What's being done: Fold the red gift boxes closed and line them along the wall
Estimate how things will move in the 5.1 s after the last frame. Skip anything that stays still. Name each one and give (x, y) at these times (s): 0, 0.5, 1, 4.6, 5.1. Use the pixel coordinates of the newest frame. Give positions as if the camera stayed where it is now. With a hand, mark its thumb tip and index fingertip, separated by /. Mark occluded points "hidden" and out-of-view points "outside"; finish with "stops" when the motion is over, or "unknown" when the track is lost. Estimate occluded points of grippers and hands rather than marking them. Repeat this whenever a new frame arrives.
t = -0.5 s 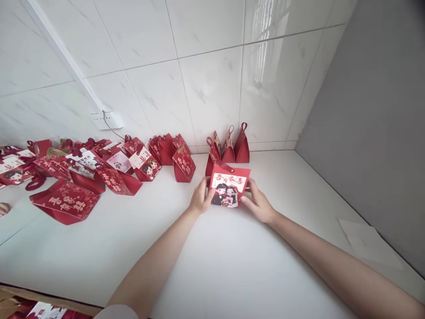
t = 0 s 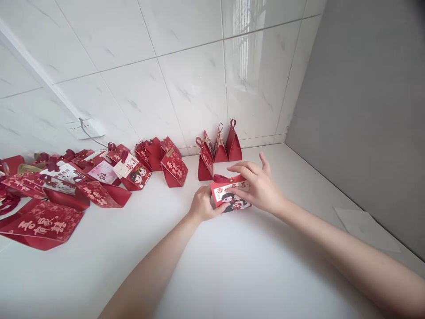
red gift box with cartoon wedding couple: (231, 194) (238, 203) (236, 199) (227, 183) (227, 183)
left hand: (226, 202)/(221, 188) (225, 206)/(225, 200) (222, 201)/(225, 193) (218, 188)/(218, 181) (218, 189)/(218, 181)
right hand: (230, 188)/(227, 172) (235, 175)/(236, 179) (241, 167)/(240, 169) unknown

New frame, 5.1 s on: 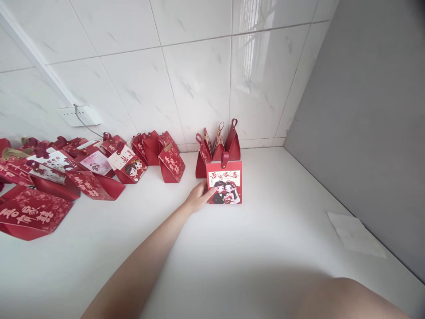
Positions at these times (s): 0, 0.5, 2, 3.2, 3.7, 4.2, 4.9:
red gift box with cartoon wedding couple: (224, 183) (217, 180) (221, 179) (220, 182) (218, 175) (217, 179) (218, 181)
left hand: (215, 188)/(215, 180) (203, 179)/(210, 180) (223, 199)/(212, 173) (211, 186)/(220, 180) (203, 179)/(214, 177) (205, 179)/(209, 171) (203, 179)/(204, 168)

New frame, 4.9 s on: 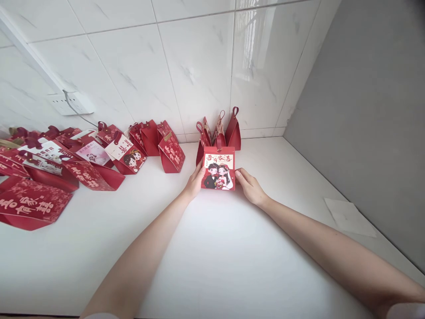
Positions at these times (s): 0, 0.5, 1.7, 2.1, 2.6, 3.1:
red gift box with cartoon wedding couple: (218, 169) (217, 180) (227, 171) (223, 173) (216, 179) (227, 181)
left hand: (204, 168)/(205, 158) (195, 166)/(212, 169) (215, 177)/(216, 170) (217, 181)/(213, 170) (210, 179)/(212, 159) (221, 188)/(218, 172)
right hand: (236, 172)/(233, 178) (233, 181)/(227, 173) (244, 172)/(251, 153) (236, 185)/(229, 174) (239, 187)/(230, 187) (257, 166)/(250, 156)

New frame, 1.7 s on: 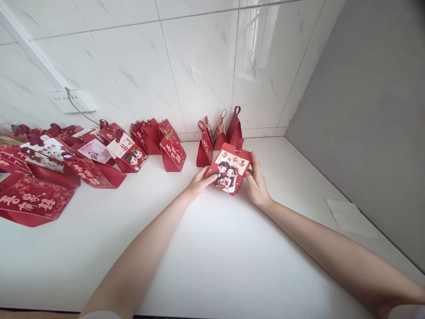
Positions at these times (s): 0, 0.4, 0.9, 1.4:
red gift box with cartoon wedding couple: (228, 170) (224, 172) (217, 178) (228, 180)
left hand: (217, 176)/(218, 168) (218, 180)/(214, 169) (211, 177)/(214, 158) (222, 187)/(219, 171)
right hand: (246, 171)/(252, 153) (237, 184)/(230, 173) (240, 186)/(231, 186) (259, 165)/(251, 155)

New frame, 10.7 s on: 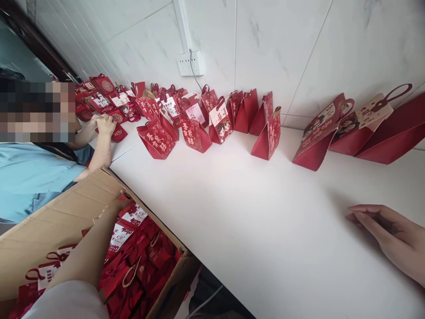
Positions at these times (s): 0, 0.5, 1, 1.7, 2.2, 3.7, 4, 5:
red floral gift box with gold characters: (268, 137) (268, 137) (268, 137) (268, 137) (264, 132) (384, 196) (394, 196) (391, 197)

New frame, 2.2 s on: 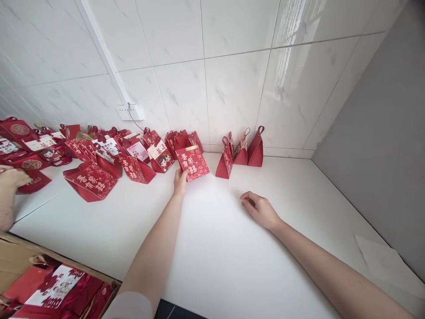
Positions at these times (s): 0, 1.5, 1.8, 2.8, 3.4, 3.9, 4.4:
red floral gift box with gold characters: (193, 163) (239, 190) stops
left hand: (188, 169)/(185, 168) (236, 175)/(236, 167) (239, 173)/(240, 176) (240, 172)/(238, 178) (241, 171)/(240, 177) (242, 174)/(244, 176) (240, 179)/(244, 177)
right hand: (245, 200)/(242, 200) (260, 174)/(251, 175) (256, 175)/(249, 171) (256, 179)/(243, 176) (249, 180)/(248, 169) (248, 176)/(247, 178) (249, 179)/(248, 181)

